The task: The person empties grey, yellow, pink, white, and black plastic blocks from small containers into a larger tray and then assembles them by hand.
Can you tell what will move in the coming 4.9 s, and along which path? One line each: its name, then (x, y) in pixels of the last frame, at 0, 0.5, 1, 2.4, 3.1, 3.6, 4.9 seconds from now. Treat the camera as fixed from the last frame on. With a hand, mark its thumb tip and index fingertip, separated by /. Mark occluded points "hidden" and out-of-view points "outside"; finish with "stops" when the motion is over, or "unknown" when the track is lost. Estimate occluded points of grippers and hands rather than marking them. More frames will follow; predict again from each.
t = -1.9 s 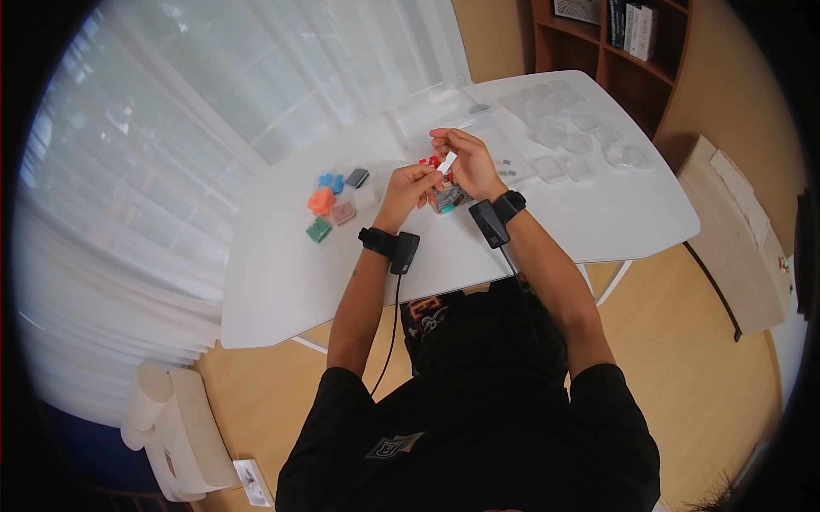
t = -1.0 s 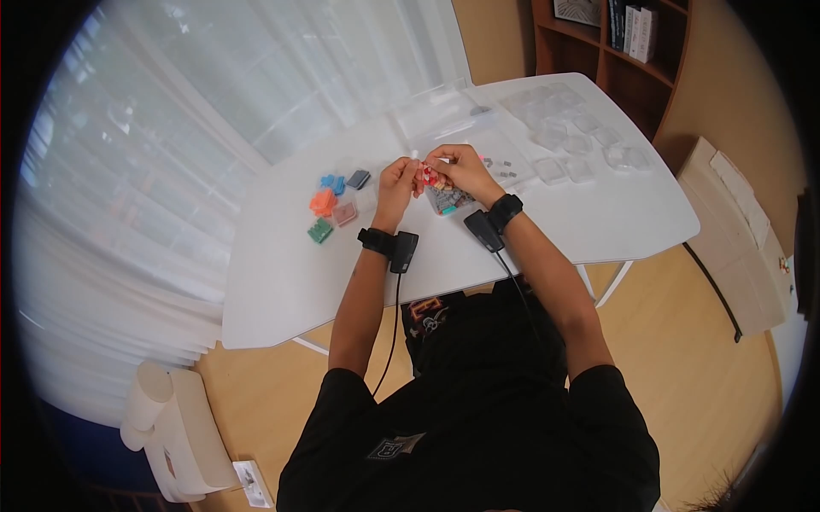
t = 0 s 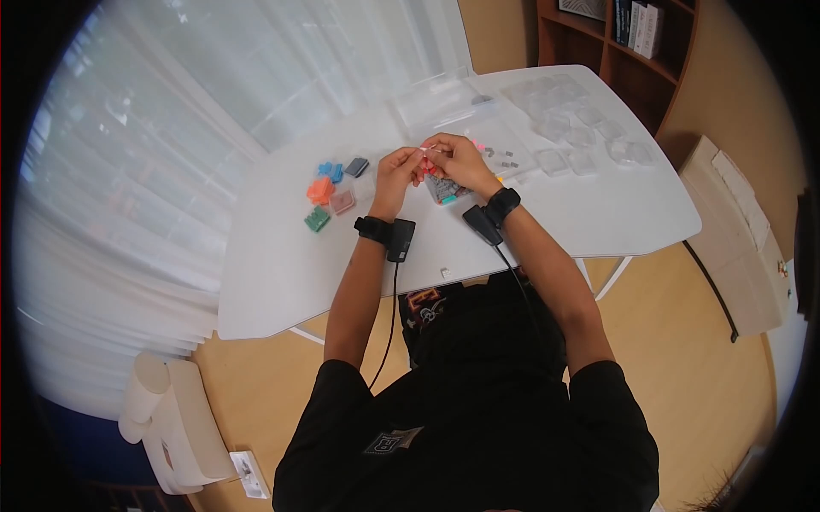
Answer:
left hand: (419, 152)/(426, 156) (419, 152)/(426, 156) (419, 153)/(429, 157) (414, 152)/(419, 150) (439, 274)/(445, 253) (431, 183)/(434, 177) (429, 151)/(431, 139)
right hand: (427, 153)/(422, 151) (429, 150)/(424, 152) (431, 151)/(429, 153) (438, 146)/(436, 144) (455, 129)/(449, 127) (439, 136)/(436, 144) (451, 133)/(448, 130)

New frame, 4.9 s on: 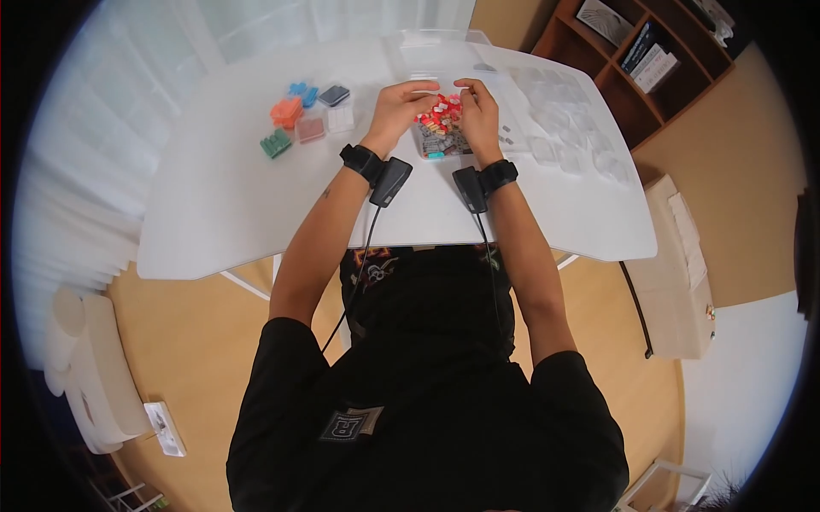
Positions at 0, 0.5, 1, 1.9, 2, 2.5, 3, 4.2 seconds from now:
white plastic block strip: hidden (418, 98) (437, 96) (438, 99) (438, 99) (435, 98) (439, 96) hidden
right hand: (461, 89)/(457, 85) (453, 90)/(442, 81) (445, 90)/(440, 96) (443, 95)/(441, 99) (442, 96)/(439, 100) (441, 96)/(439, 101) (443, 94)/(443, 98) (438, 98)/(441, 92)

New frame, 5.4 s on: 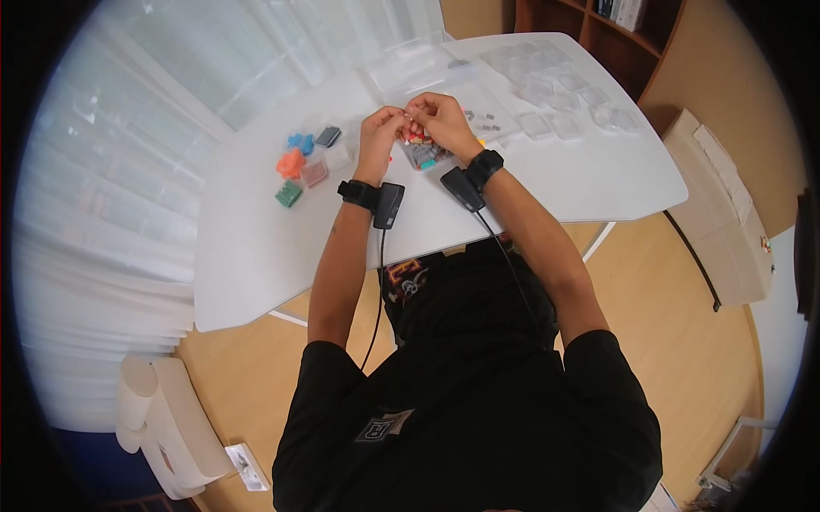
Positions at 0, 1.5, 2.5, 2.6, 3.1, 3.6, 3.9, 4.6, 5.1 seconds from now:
small empty clear plastic container: hidden hidden hidden hidden hidden (351, 145) (361, 136) (386, 114) (553, 85)
left hand: (404, 117)/(409, 119) (387, 153)/(383, 150) (396, 148)/(393, 144) (396, 137)/(393, 133) (395, 122)/(399, 109) (325, 132)/(320, 124) (364, 134)/(361, 106) (388, 116)/(388, 103) (354, 157)/(343, 139)
right hand: (409, 110)/(406, 112) (439, 95)/(430, 89) (442, 102)/(432, 100) (451, 98)/(439, 95) (458, 81)/(446, 80) (453, 84)/(440, 85) (449, 86)/(436, 87) (407, 120)/(408, 114) (545, 89)/(552, 76)

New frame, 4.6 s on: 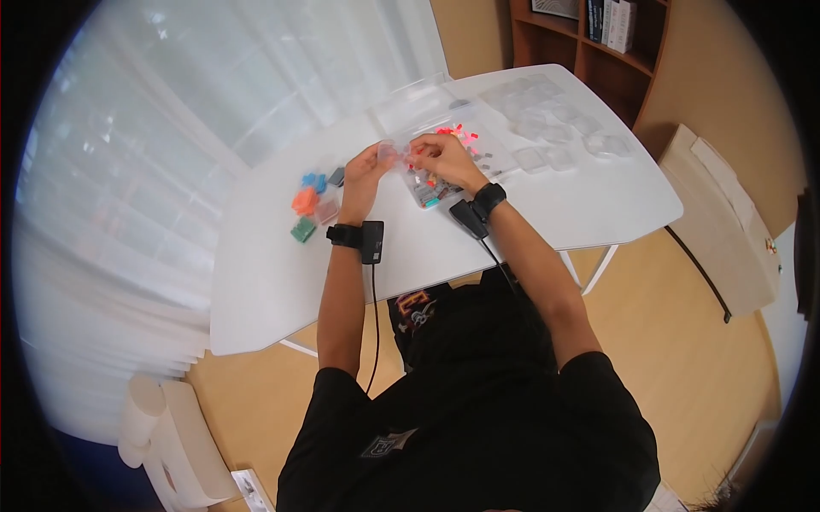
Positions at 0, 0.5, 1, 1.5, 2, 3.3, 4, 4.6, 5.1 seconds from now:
small clear plastic container (white-block box): hidden hidden (369, 180) (384, 171) (389, 174) (392, 165) (400, 148) (406, 155) (397, 154)
small empty clear plastic container: (392, 155) (544, 118) (547, 111) hidden hidden hidden hidden hidden hidden
bunch of white plastic blocks: hidden hidden (369, 180) (384, 171) (389, 174) (392, 165) (400, 148) stops
left hand: (393, 157)/(393, 145) (364, 195)/(353, 178) (379, 172)/(363, 167) (384, 163)/(395, 161) (390, 170)/(394, 172) (369, 158)/(381, 150) (403, 164)/(389, 135) (393, 161)/(386, 144) (387, 160)/(382, 140)
right hand: (411, 161)/(411, 155) (536, 123)/(542, 110) (539, 110)/(535, 101) (384, 192)/(381, 156) (394, 193)/(391, 159) (394, 180)/(396, 151) (411, 137)/(393, 144) (424, 132)/(400, 143) (418, 135)/(395, 146)

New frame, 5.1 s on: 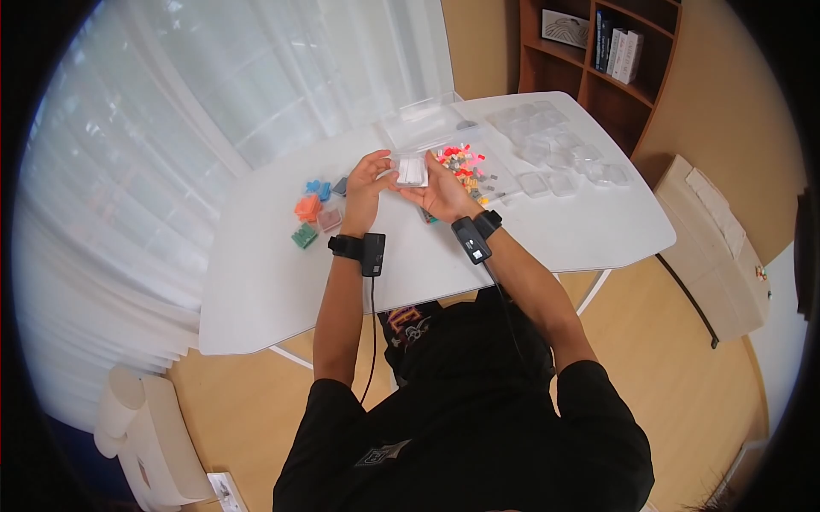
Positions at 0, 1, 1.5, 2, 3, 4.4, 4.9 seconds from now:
small clear plastic container (white-block box): (407, 169) (356, 166) hidden hidden hidden hidden hidden
bunch of white plastic blocks: (411, 170) (419, 178) (421, 176) (422, 179) (423, 168) (435, 161) (434, 163)
left hand: (396, 175)/(391, 154) (351, 162)/(348, 153) (376, 177)/(369, 170) (402, 171)/(407, 160) (400, 170)/(407, 170) (407, 174)/(414, 167) (409, 174)/(416, 165)
right hand: (428, 152)/(404, 162) (410, 175)/(406, 172) (418, 172)/(410, 168) (418, 170)/(409, 170) (407, 169)/(407, 179) (417, 163)/(415, 166) (417, 163)/(413, 166)

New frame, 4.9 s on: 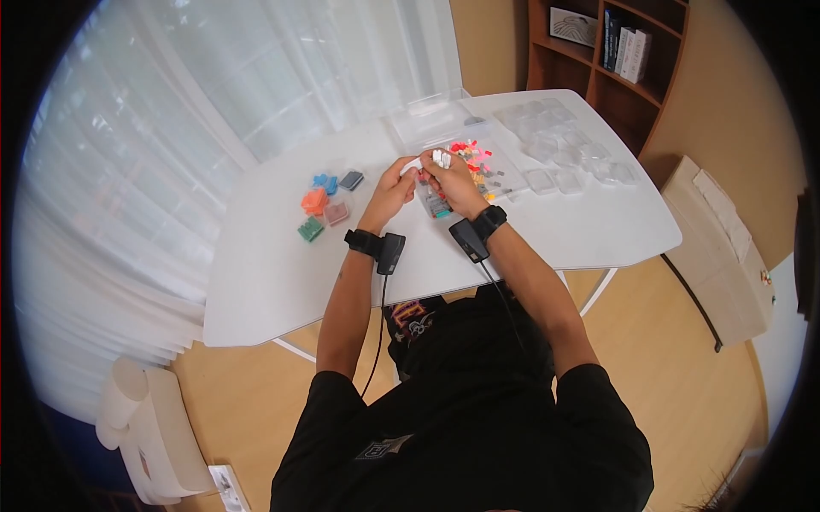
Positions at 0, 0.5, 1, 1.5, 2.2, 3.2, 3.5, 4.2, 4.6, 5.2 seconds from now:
right hand: (424, 159)/(420, 162) (419, 162)/(420, 165) (423, 159)/(420, 165) (427, 157)/(420, 165) (428, 152)/(419, 162) (423, 163)/(419, 163) (421, 163)/(420, 167) stops

